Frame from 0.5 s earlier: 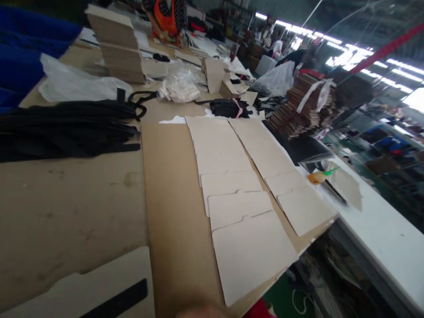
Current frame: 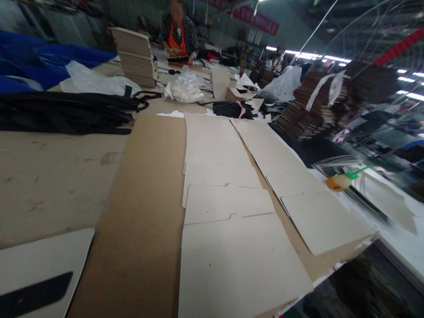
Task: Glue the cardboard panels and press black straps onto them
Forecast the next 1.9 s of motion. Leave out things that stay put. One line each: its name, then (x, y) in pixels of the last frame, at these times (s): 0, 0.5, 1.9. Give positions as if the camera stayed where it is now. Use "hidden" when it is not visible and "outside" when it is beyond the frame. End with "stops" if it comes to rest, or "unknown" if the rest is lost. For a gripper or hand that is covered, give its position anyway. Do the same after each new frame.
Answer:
small bunch of black straps: hidden (160, 302) outside

